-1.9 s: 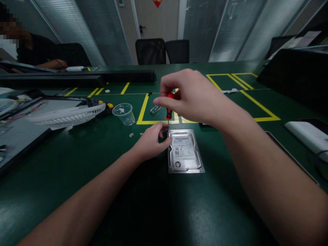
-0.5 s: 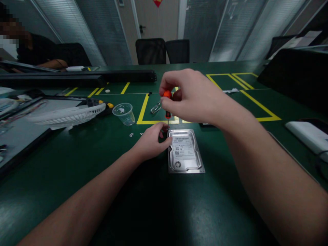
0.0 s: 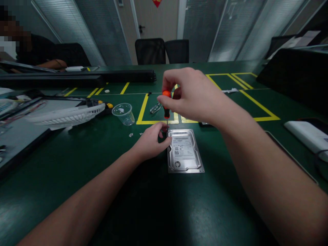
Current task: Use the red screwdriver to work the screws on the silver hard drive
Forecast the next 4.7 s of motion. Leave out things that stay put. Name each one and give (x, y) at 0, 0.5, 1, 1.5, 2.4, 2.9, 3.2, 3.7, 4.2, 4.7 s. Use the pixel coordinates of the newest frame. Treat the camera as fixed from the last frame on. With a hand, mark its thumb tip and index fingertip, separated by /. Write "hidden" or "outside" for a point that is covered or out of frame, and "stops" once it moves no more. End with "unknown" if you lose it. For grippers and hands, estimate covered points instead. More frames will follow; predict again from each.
right hand: (161, 97)/(167, 99) (160, 98)/(165, 101) (162, 95)/(167, 98) (161, 97)/(164, 99) (168, 96)/(167, 97) (167, 95)/(164, 99) (162, 95)/(167, 98) (163, 99)/(168, 98) (164, 97)/(158, 99) (159, 100)/(167, 99)

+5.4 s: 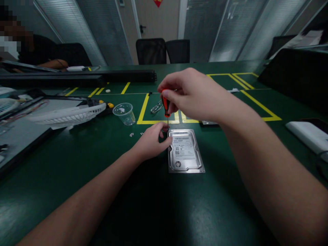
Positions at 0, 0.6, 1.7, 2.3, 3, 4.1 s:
right hand: (163, 94)/(160, 100) (167, 98)/(166, 99) (168, 96)/(170, 97) (166, 93)/(162, 99) (168, 98)/(168, 100) (169, 99)/(172, 100)

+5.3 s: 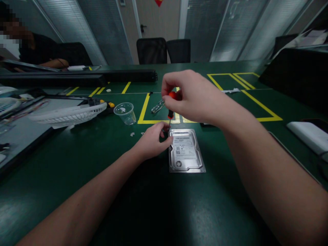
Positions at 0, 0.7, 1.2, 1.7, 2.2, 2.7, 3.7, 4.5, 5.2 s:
right hand: (167, 99)/(167, 102) (163, 95)/(169, 101) (161, 97)/(167, 103) (165, 95)/(166, 99) (166, 97)/(168, 102) (172, 97)/(163, 100) (158, 100)/(169, 96) (161, 99)/(160, 101) (164, 96)/(158, 99)

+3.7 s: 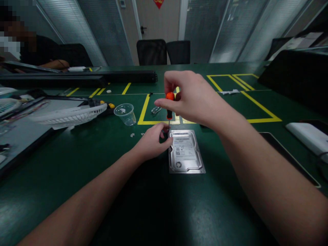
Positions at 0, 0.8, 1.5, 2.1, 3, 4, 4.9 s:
right hand: (158, 102)/(169, 98) (161, 101)/(159, 103) (164, 98)/(157, 101) (169, 102)/(168, 101) (166, 101)/(171, 102) (166, 95)/(165, 99) (165, 97)/(163, 99)

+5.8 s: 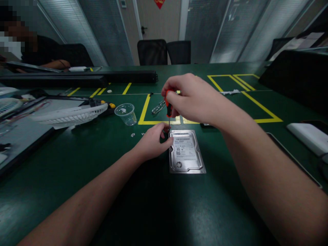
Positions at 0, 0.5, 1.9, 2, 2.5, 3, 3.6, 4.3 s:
right hand: (168, 94)/(163, 102) (170, 98)/(169, 101) (168, 98)/(169, 101) (166, 98)/(169, 100) (164, 100)/(169, 101) (168, 96)/(167, 103) (171, 98)/(170, 100) (166, 95)/(167, 98)

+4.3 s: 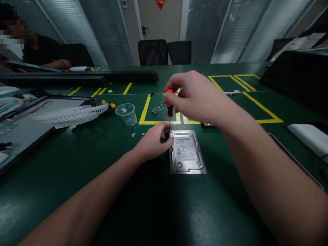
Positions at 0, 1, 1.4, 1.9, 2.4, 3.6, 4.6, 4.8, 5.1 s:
right hand: (167, 95)/(168, 98) (169, 98)/(167, 103) (169, 97)/(175, 99) (164, 97)/(169, 101) (169, 98)/(173, 99) (171, 99)/(172, 102) (170, 96)/(174, 103) (172, 97)/(171, 102) (165, 95)/(169, 103)

